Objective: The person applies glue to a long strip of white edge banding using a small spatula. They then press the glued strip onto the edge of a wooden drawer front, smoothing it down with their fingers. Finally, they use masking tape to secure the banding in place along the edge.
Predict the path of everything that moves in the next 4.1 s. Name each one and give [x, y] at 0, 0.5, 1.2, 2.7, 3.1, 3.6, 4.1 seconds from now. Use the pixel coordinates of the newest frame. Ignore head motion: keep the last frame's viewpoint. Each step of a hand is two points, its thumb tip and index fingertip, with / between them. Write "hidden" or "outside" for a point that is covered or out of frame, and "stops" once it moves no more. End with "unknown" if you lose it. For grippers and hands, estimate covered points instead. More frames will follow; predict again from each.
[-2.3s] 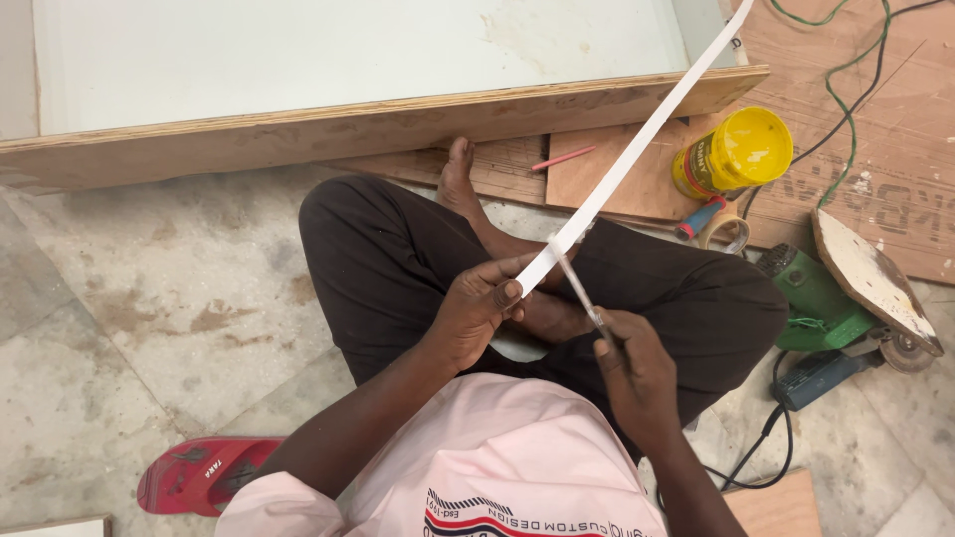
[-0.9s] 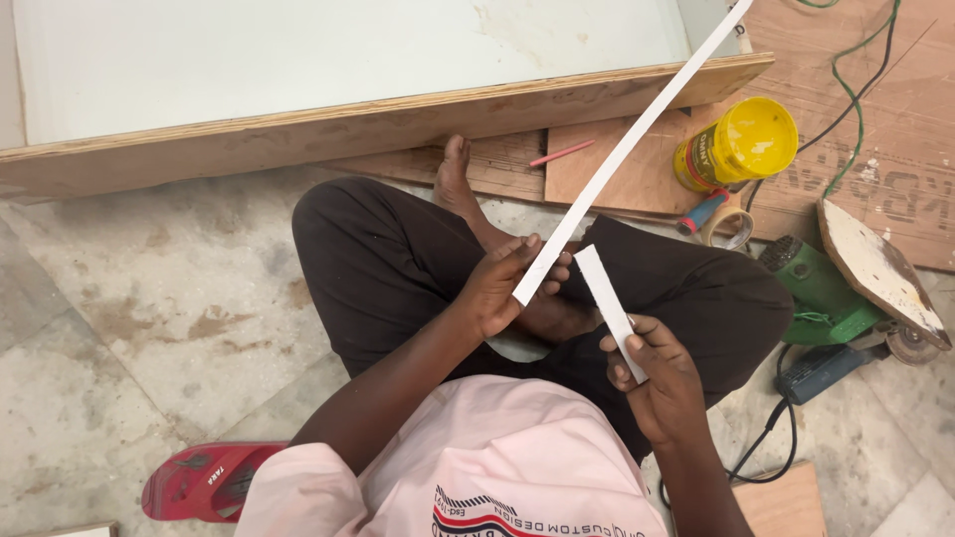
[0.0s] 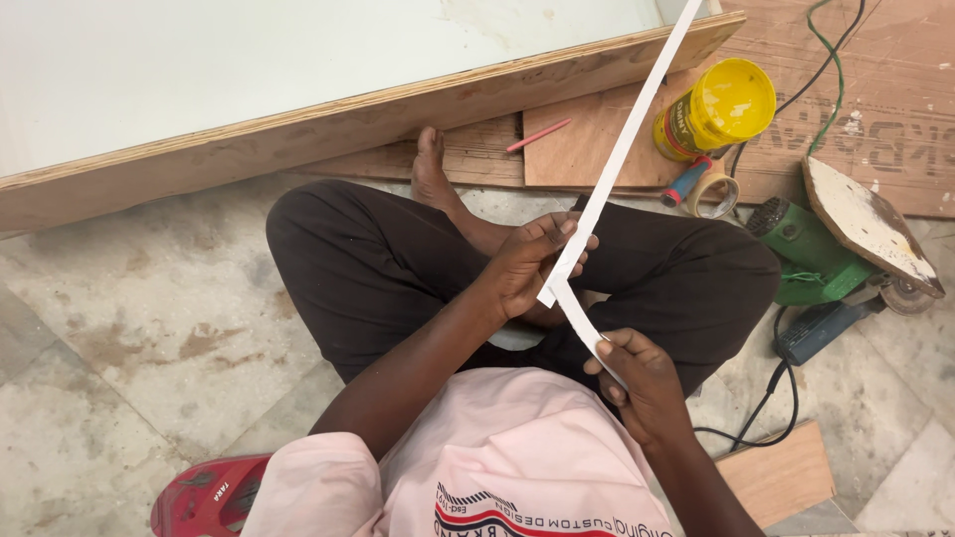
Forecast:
small flat white glue spatula: [585, 328] [629, 292] [597, 305] [600, 344] [641, 319] [605, 334] [575, 350]
left hand: [566, 223]/[582, 223] [567, 226]/[584, 223] [567, 220]/[585, 219] [580, 219]/[599, 211] [584, 223]/[601, 215] stops
right hand: [604, 342]/[598, 343] [651, 329]/[657, 319] [622, 335]/[631, 330] [618, 379]/[627, 369] [648, 363]/[655, 346] [619, 388]/[630, 373] [572, 397]/[586, 383]

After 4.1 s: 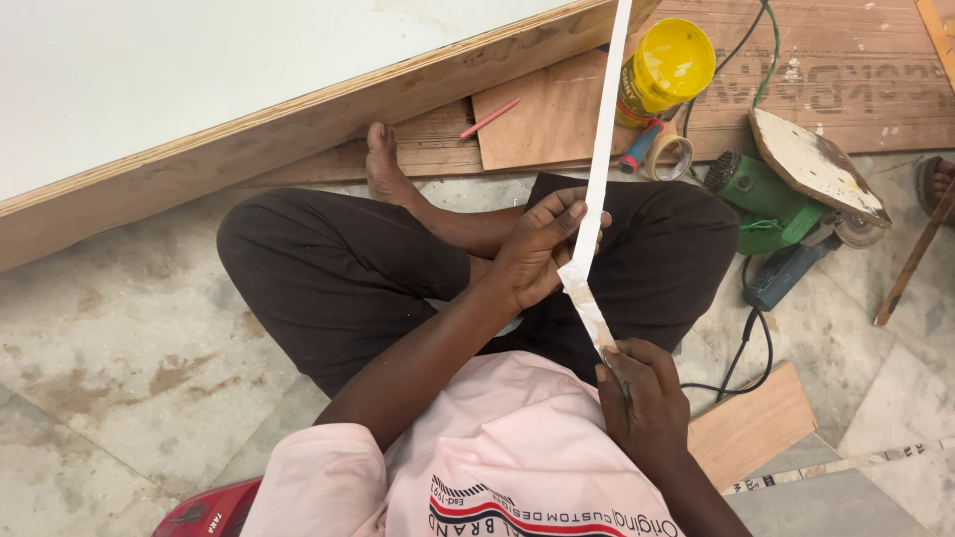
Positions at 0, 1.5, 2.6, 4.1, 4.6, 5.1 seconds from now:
long white edge banding strip: [604, 131] [625, 138] [632, 137] [627, 131] [623, 138] [619, 137]
small flat white glue spatula: [594, 322] [663, 342] [690, 315] [674, 275] [650, 318] [651, 325]
left hand: [579, 206]/[591, 197] [609, 204]/[618, 189] [616, 206]/[626, 191] [606, 206]/[616, 193] [601, 203]/[612, 192] [598, 201]/[610, 189]
right hand: [599, 367]/[612, 351] [710, 381]/[700, 381] [742, 372]/[746, 356] [715, 325]/[717, 306] [685, 354]/[686, 337] [690, 367]/[690, 346]

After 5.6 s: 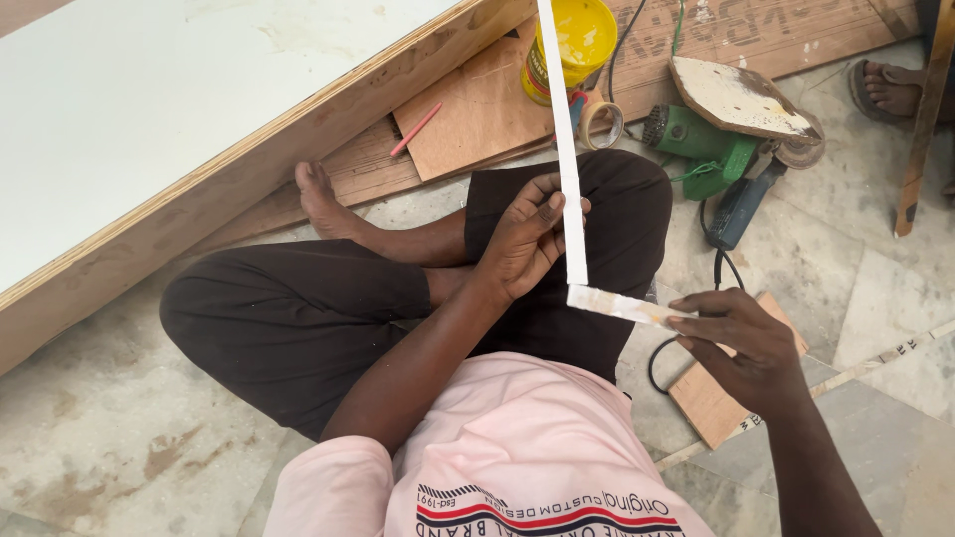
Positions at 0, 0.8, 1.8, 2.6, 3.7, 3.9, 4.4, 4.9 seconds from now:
long white edge banding strip: [564, 131] [559, 125] [524, 69] [481, 30] [285, 110] [255, 67] [239, 55] [213, 31]
small flat white glue spatula: [630, 309] [645, 305] [643, 39] hidden hidden hidden hidden hidden
left hand: [558, 197]/[567, 184] [555, 196]/[563, 182] [501, 190]/[512, 166] [375, 233]/[404, 198] outside outside outside [159, 129]/[70, 53]
right hand: [680, 340]/[674, 320] [698, 334]/[692, 316] [667, 59]/[673, 44] [534, 28]/[521, 27] outside outside outside outside

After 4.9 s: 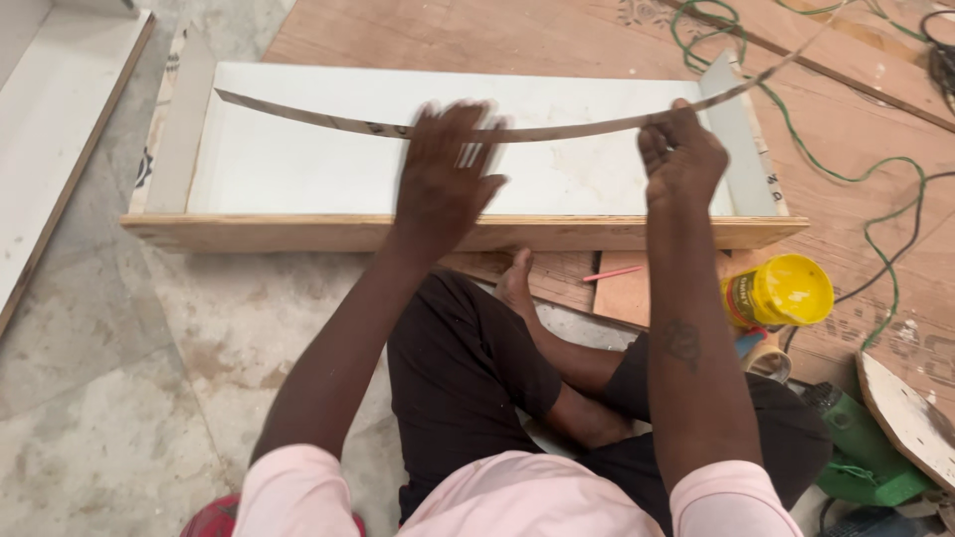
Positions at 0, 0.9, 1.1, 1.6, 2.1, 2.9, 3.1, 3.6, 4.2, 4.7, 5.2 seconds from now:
long white edge banding strip: [560, 133] outside outside outside [529, 163] [534, 226] [536, 217] [516, 222] [548, 215] stops
left hand: [501, 183]/[497, 127] outside outside [245, 75]/[252, 55] [315, 176]/[326, 157] [378, 246]/[384, 226] [362, 239]/[370, 222] [365, 253]/[367, 236] [737, 211]/[755, 174] [761, 214]/[768, 195] [756, 216]/[763, 195]
right hand: [682, 100]/[672, 114] [699, 113]/[733, 94] [680, 128]/[731, 72] [691, 106]/[699, 79] [760, 162]/[762, 160] [752, 186]/[753, 189] [768, 182]/[767, 185] [769, 186]/[765, 183] [819, 195]/[838, 164] [810, 212]/[819, 196] [809, 212]/[813, 200]

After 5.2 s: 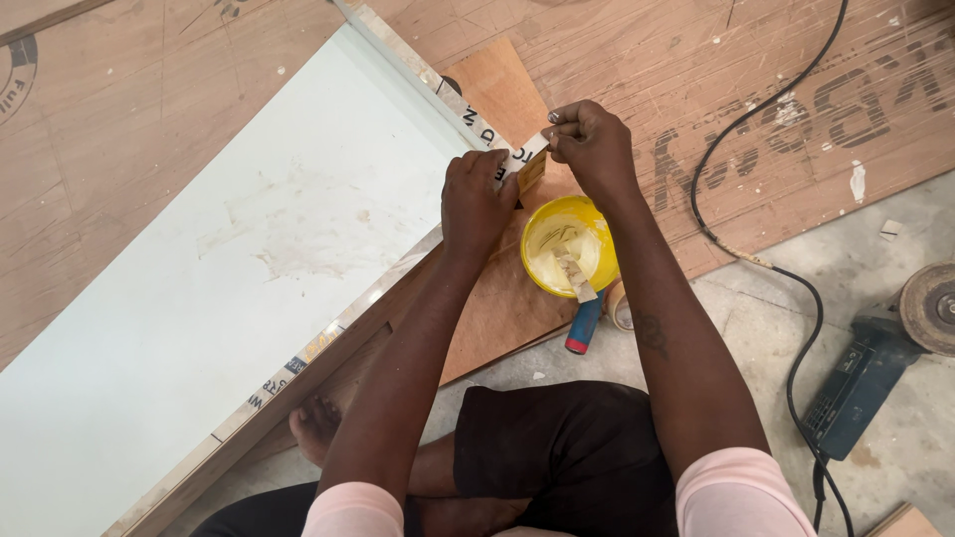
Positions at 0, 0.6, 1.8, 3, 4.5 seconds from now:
long white edge banding strip: [322, 340] [321, 341] [313, 347] [318, 344] [311, 360]

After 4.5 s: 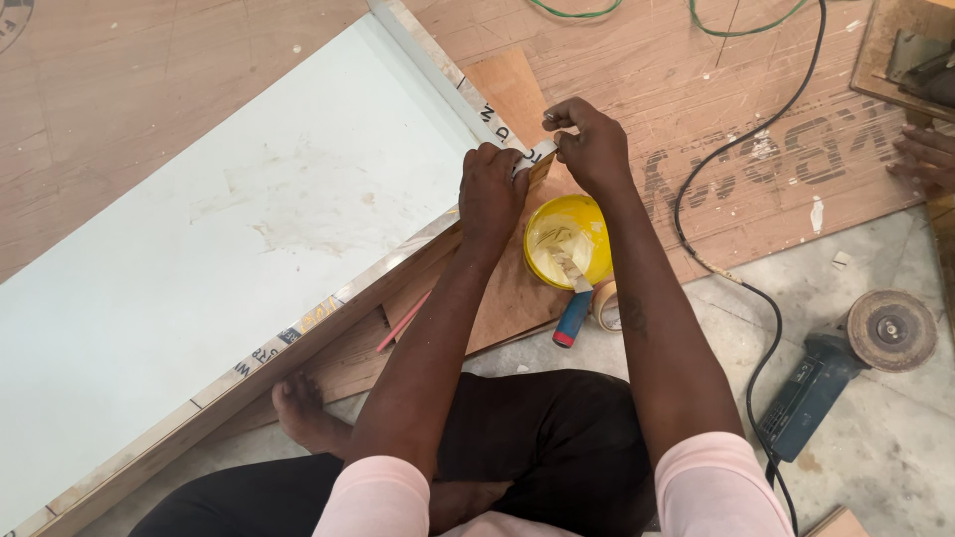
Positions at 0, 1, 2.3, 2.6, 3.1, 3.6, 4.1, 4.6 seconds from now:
long white edge banding strip: [298, 328] [297, 325] [295, 314] [294, 312] [295, 309] [291, 308] [288, 312] [282, 312]
left hand: [526, 174]/[518, 158] [529, 170]/[522, 154] [531, 166]/[524, 150] [533, 167]/[526, 151] [536, 168]/[530, 151] [471, 203]/[458, 187] stops
right hand: [557, 137]/[551, 119] [554, 146]/[542, 130] [572, 132]/[574, 124] [578, 136]/[575, 125] [559, 135]/[574, 123] [557, 124]/[570, 116] [554, 125]/[565, 121] [554, 146]/[544, 115]

